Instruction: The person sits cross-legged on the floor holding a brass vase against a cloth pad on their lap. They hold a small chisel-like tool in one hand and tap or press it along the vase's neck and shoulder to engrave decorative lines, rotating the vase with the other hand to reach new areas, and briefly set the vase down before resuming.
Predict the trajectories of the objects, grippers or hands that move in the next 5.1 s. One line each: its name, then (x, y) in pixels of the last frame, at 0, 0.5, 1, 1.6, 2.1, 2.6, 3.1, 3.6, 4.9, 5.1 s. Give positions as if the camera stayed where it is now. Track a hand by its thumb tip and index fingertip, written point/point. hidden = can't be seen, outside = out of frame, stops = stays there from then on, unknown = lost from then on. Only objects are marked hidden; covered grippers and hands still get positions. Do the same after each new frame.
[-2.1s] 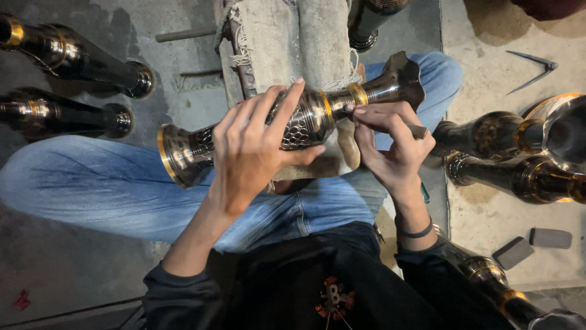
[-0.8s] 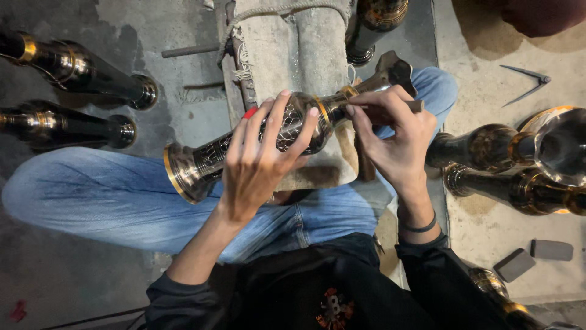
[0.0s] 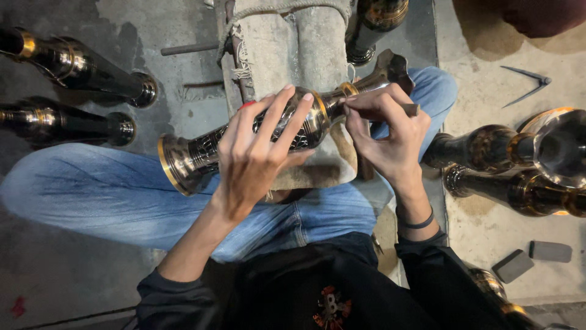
black and gold engraved brass vase: (289, 124) (292, 120) (293, 126) (292, 127) (289, 124) (289, 120) (289, 122) (289, 116) (289, 108) (287, 108)
small metal engraving chisel: (383, 107) (385, 111) (381, 99) (382, 108) (381, 108) (387, 121) (384, 101) (384, 99) (384, 112) (386, 107)
left hand: (308, 151)/(307, 96) (308, 159)/(307, 86) (309, 158)/(309, 98) (315, 162)/(305, 92) (311, 161)/(302, 85) (316, 152)/(298, 78) (311, 155)/(302, 90) (317, 152)/(304, 80) (315, 146)/(293, 71) (325, 137)/(297, 53)
right hand: (349, 108)/(352, 101) (352, 112)/(356, 107) (347, 102)/(354, 96) (350, 111)/(355, 105) (350, 110)/(355, 105) (358, 116)/(360, 111) (351, 100)/(356, 94) (349, 98)/(353, 92) (354, 108)/(358, 105) (354, 105)/(356, 99)

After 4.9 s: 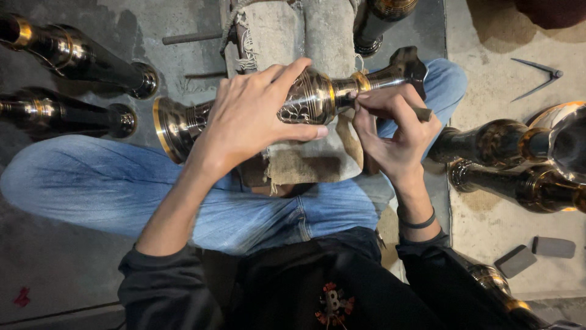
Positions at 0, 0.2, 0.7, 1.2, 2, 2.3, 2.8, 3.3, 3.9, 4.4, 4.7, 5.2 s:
black and gold engraved brass vase: (294, 101) (292, 101) (293, 100) (294, 96) (292, 93) (291, 90) (291, 87) (296, 123) (293, 116) (290, 111) stops
small metal engraving chisel: (394, 106) (395, 101) (393, 95) (394, 96) (391, 96) (392, 99) (383, 111) (441, 102) (432, 81) (431, 85) (432, 91) (432, 94)
left hand: (321, 140)/(298, 63) (332, 132)/(305, 42) (311, 136)/(308, 63) (316, 139)/(306, 55) (318, 132)/(297, 47) (319, 131)/(297, 44) (322, 127)/(292, 42) (319, 149)/(332, 99) (322, 141)/(324, 86) (324, 144)/(320, 79) (326, 146)/(316, 74) (327, 147)/(312, 72)
right hand: (362, 102)/(367, 99) (362, 99)/(365, 93) (360, 94)/(364, 86) (361, 93)/(366, 88) (361, 89)/(366, 80) (361, 90)/(365, 88) (356, 105)/(360, 101) (408, 96)/(413, 85) (396, 82)/(400, 72) (396, 90)/(400, 87) stops

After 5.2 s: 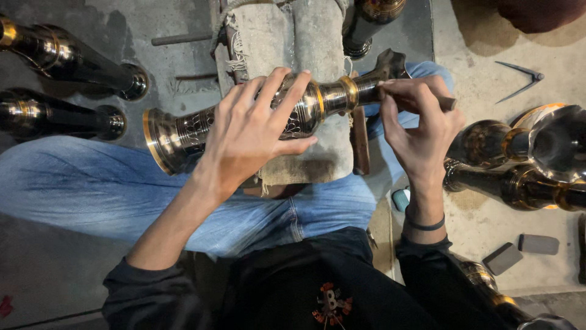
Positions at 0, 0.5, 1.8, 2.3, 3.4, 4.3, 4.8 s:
black and gold engraved brass vase: (282, 110) (283, 106) (282, 100) (285, 128) (276, 145) (283, 152) (286, 157)
small metal engraving chisel: (418, 95) (417, 101) (419, 87) (422, 121) (397, 120) (402, 155) (404, 152)
left hand: (318, 147)/(302, 74) (315, 143)/(299, 67) (307, 133)/(295, 70) (316, 160)/(295, 84) (304, 165)/(291, 118) (315, 179)/(292, 123) (319, 185)/(292, 119)
right hand: (385, 94)/(389, 89) (385, 99)/(387, 91) (386, 91)/(392, 84) (390, 117)/(396, 110) (368, 122)/(369, 115) (375, 145)/(378, 141) (378, 146)/(381, 140)

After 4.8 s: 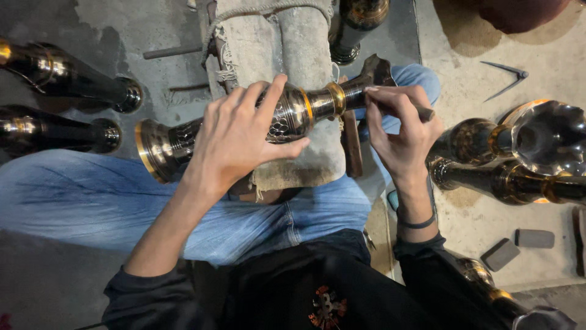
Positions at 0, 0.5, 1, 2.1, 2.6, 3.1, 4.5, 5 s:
black and gold engraved brass vase: (272, 116) (275, 120) (275, 122) (279, 129) (281, 128) (291, 147) (284, 134) (282, 133)
small metal engraving chisel: (400, 104) (402, 120) (405, 114) (406, 115) (386, 128) (414, 139) (407, 126) (405, 133)
left hand: (309, 146)/(278, 73) (312, 150)/(275, 82) (316, 140)/(294, 83) (308, 160)/(287, 94) (314, 159)/(280, 88) (317, 167)/(312, 113) (310, 168)/(296, 103) (307, 167)/(294, 101)
right hand: (372, 100)/(374, 91) (372, 117)/(376, 108) (374, 107)/(382, 94) (377, 112)/(379, 104) (364, 130)/(364, 121) (385, 131)/(388, 124) (380, 129)/(379, 119) (376, 132)/(378, 123)

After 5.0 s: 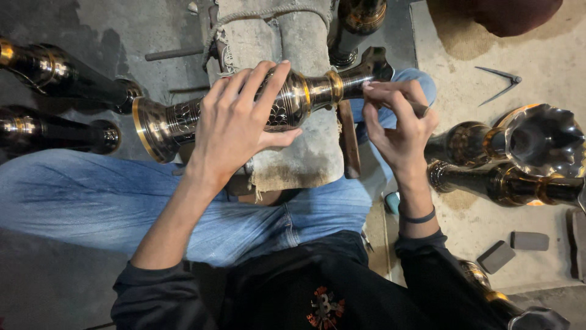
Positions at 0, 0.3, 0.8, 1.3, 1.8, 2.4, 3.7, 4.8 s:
black and gold engraved brass vase: (270, 101) (269, 101) (274, 111) (279, 113) (284, 109) (284, 108) (274, 101) (272, 107)
small metal engraving chisel: (397, 100) (395, 108) (384, 104) (353, 89) (360, 89) (363, 104) (350, 94) (345, 105)
left hand: (297, 139)/(281, 64) (298, 138)/(280, 63) (291, 150)/(281, 73) (283, 118)/(291, 88) (288, 115)/(294, 88) (297, 138)/(295, 82) (302, 138)/(276, 69) (295, 146)/(273, 71)
right hand: (368, 101)/(370, 90) (367, 107)/(367, 98) (346, 103)/(354, 96) (318, 95)/(324, 84) (321, 95)/(327, 89) (326, 106)/(328, 101) (317, 95)/(324, 93) (312, 108)/(314, 105)

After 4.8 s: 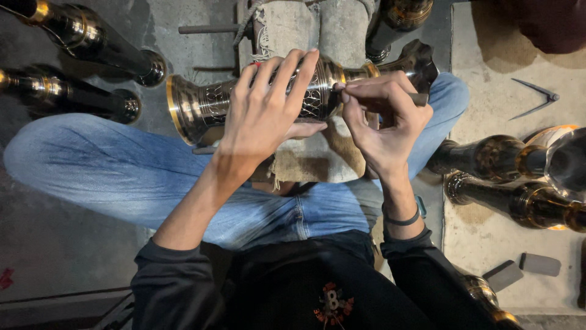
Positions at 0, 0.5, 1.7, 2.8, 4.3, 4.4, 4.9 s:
black and gold engraved brass vase: (302, 89) (304, 94) (305, 95) (311, 115) (311, 117) (311, 116) (315, 131)
small metal engraving chisel: (385, 94) (384, 112) (377, 119) (380, 119) (382, 139) stops
left hand: (319, 134)/(311, 49) (323, 136)/(310, 53) (320, 126)/(323, 72) (319, 149)/(315, 90) (325, 148)/(311, 86) (324, 148)/(311, 85) (323, 157)/(307, 103)
right hand: (347, 95)/(351, 91) (347, 110)/(353, 107) (347, 114)/(353, 111) (345, 116)/(353, 111) (348, 136)/(356, 137) (348, 138)/(355, 139) (353, 142)/(360, 139)

